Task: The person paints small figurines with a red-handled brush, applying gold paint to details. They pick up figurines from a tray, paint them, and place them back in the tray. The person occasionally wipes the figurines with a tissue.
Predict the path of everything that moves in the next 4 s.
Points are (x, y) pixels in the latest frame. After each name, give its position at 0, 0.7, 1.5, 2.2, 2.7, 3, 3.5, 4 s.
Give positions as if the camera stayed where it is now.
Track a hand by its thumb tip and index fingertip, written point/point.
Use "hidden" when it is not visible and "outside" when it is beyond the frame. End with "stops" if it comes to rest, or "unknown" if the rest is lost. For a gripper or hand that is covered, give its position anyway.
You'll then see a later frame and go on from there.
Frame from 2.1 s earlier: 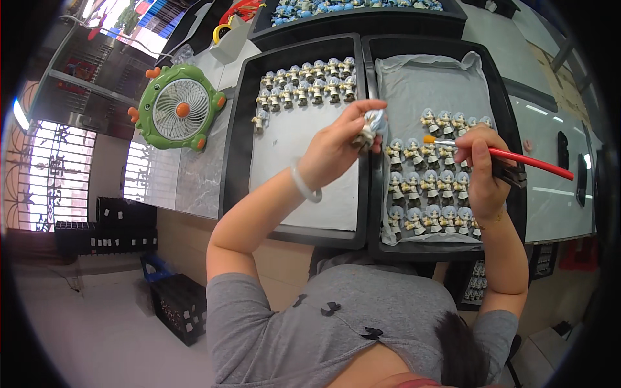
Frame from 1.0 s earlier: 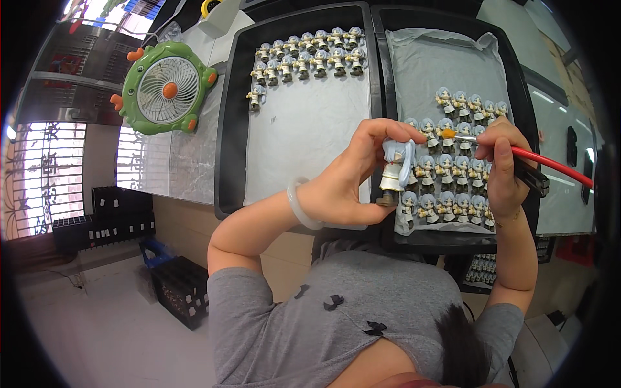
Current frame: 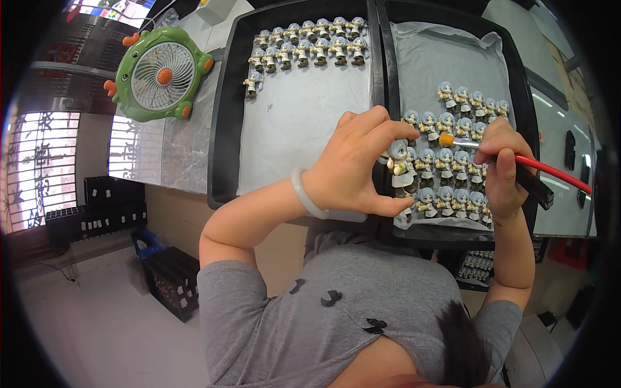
red-handled paintbrush: (520, 159) (538, 144) (535, 150) (568, 139) (552, 113) (554, 118) (549, 139) (536, 133)
black utility knife: (530, 181) (551, 168) (533, 169) (571, 158) (551, 123) (550, 128) (548, 159) (536, 152)
blue-haired figurine in white: (402, 169) (344, 71) (269, 84) stops
blue-haired figurine in white: (447, 96) (447, 96) (447, 96) (447, 96) (447, 96) (450, 85) (415, 137) (406, 161)
left hand: (396, 196)/(413, 138) (357, 103)/(339, 56) (264, 98)/(269, 72) (268, 77)/(272, 48) (444, 92)/(440, 82) (436, 67)/(438, 58) (384, 158)/(410, 105) (381, 198)/(414, 129)
right hand: (503, 155)/(480, 150) (525, 135)/(507, 141) (512, 138)/(495, 142) (565, 127)/(542, 119) (537, 97)/(519, 97) (538, 101)/(517, 99) (528, 121)/(509, 124) (515, 120)/(496, 125)

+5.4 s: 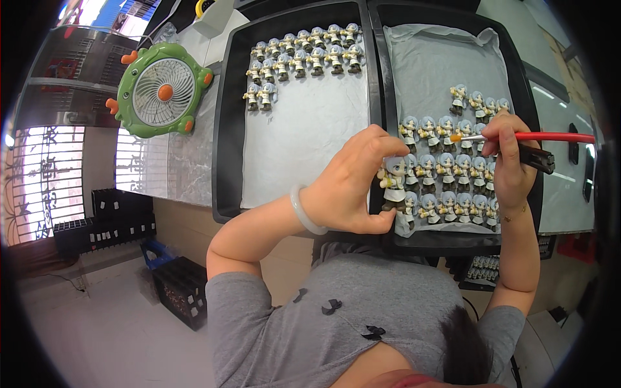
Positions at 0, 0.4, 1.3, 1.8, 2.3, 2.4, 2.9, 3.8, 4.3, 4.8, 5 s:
red-handled paintbrush: (528, 136) (489, 183) (526, 149) (529, 144) (545, 144) (558, 144) (556, 111) (531, 145) (525, 148) stops
black utility knife: (531, 156) (502, 204) (523, 174) (523, 167) (540, 165) (555, 165) (550, 120) (532, 169) stops
blue-haired figurine in white: (393, 183) (398, 185) (384, 150) (284, 90) stops
blue-haired figurine in white: (458, 99) (458, 99) (458, 99) (458, 99) (458, 99) (458, 99) (458, 99) (389, 163) (389, 171) (391, 177) (394, 179)
left hand: (387, 207)/(403, 148) (394, 207)/(402, 151) (383, 173)/(383, 123) (285, 106)/(281, 75) (276, 108)/(277, 77) (275, 107)/(276, 75) (455, 97)/(458, 82) (374, 204)/(401, 113) (374, 216)/(397, 126) (377, 219)/(401, 137) (379, 208)/(404, 148)
right hand: (505, 128)/(488, 137) (460, 183)/(451, 175) (489, 147)/(482, 157) (496, 134)/(484, 141) (518, 129)/(502, 135) (536, 126)/(516, 129) (539, 93)/(520, 92) (503, 131)/(487, 137) (500, 136)/(486, 139) stops

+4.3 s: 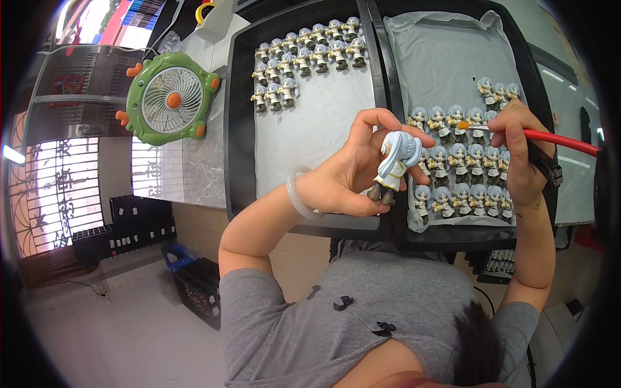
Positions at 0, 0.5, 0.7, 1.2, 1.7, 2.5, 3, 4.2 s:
red-handled paintbrush: (535, 135) (531, 134) (531, 134) (531, 135) (526, 136) (504, 185) (528, 152) hidden
black utility knife: (542, 162) (541, 160) (541, 160) (541, 160) (541, 161) (515, 213) (535, 181) (588, 138)
blue-haired figurine in white: (394, 167) (396, 173) (401, 175) (405, 179) (408, 187) (409, 194) (408, 178) hidden
left hand: (382, 213)/(400, 120) (385, 216)/(404, 131) (388, 204)/(408, 142) (395, 202)/(413, 150) (400, 213)/(412, 155) (404, 228)/(407, 161) (405, 208)/(400, 152) (385, 66)/(399, 39)
right hand: (509, 124)/(494, 127) (508, 124)/(492, 128) (509, 126)/(492, 128) (508, 125)/(491, 130) (510, 129)/(491, 132) (460, 195)/(460, 184) (503, 153)/(489, 158) unknown

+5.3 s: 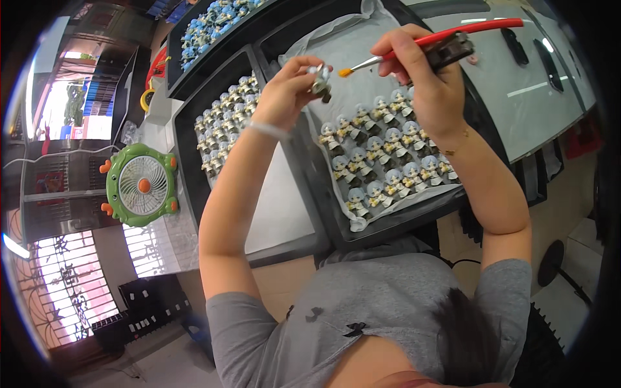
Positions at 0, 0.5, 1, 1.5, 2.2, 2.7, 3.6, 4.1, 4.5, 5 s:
red-handled paintbrush: (430, 39) (408, 81) (408, 82) (406, 82) (400, 84) (400, 84) (352, 82) stops
black utility knife: (445, 52) (422, 97) (420, 99) (415, 99) (410, 100) (408, 97) (365, 67) (375, 148) (385, 144) (494, 95)
blue-haired figurine in white: (319, 82) (275, 191) (286, 193) (299, 184) (299, 194) (298, 195) (293, 178) (315, 183) (318, 180) (320, 174)
left hand: (316, 73)/(320, 63) (289, 231)/(270, 147) (301, 232)/(285, 152) (320, 217)/(292, 145) (327, 212)/(293, 149) (320, 206)/(297, 151) (318, 192)/(296, 146) (322, 204)/(302, 176) (316, 197)/(308, 181) (317, 186)/(308, 170)
right hand: (403, 34)/(376, 49) (383, 81)/(366, 102) (383, 81)/(369, 100) (379, 85)/(369, 103) (381, 85)/(367, 100) (381, 84)/(366, 98) (346, 90)/(345, 86) (337, 189)/(326, 153) (361, 167)/(359, 126) (485, 97)/(482, 83)

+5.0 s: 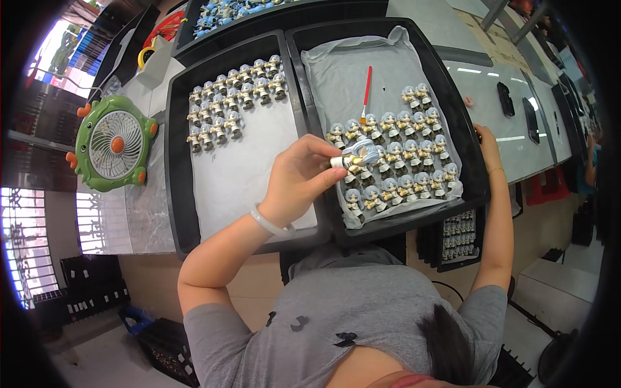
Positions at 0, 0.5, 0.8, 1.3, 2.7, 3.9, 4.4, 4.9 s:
blue-haired figurine in white: (353, 158) (349, 168) (472, 182) (592, 185) (589, 187) hidden hidden hidden
blue-haired figurine in white: (410, 98) (410, 98) (410, 98) (410, 98) (410, 98) (410, 98) (406, 94) (284, 132)
left hand: (340, 172)/(335, 155) (341, 178)/(334, 169) (458, 179)/(455, 171) (443, 173)/(450, 163) (411, 146)/(421, 135) (350, 122)/(353, 112) (402, 76)/(391, 71) (274, 116)/(294, 98)
right hand: (470, 136)/(470, 123) (486, 135)/(488, 124) (473, 201)/(480, 164) (596, 180)/(593, 178) (589, 183)/(590, 184) (558, 91)/(552, 84) (420, 42)/(412, 41) (358, 94)/(372, 104)

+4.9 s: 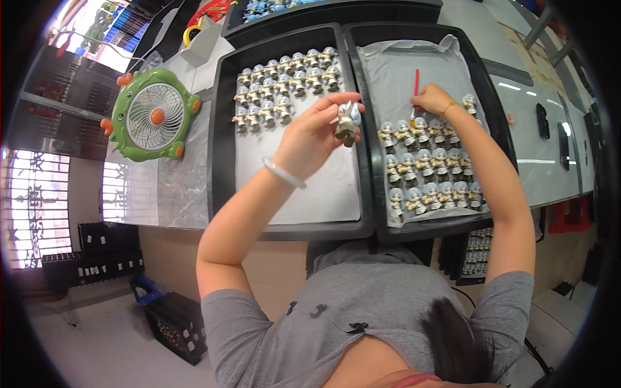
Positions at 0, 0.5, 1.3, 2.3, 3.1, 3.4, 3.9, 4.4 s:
red-handled paintbrush: (415, 97) (455, 78) (444, 127) (434, 166) (423, 196) (454, 141) (469, 109) (476, 110)
blue-haired figurine in white: (347, 122) (354, 156) (359, 164) (365, 177) (373, 174) (342, 138) (303, 107) (301, 106)
left hand: (337, 106)/(355, 91) (359, 205)/(368, 119) (361, 188)/(367, 133) (361, 196)/(357, 153) (353, 190)/(358, 154) (346, 156)/(342, 116) (307, 126)/(303, 96) (301, 123)/(296, 94)
right hand: (408, 97)/(420, 108) (458, 86)/(448, 85) (445, 149)/(426, 137) (417, 183)/(407, 173) (411, 217)/(404, 198) (448, 162)/(438, 152) (462, 125)/(446, 117) (465, 124)/(450, 116)

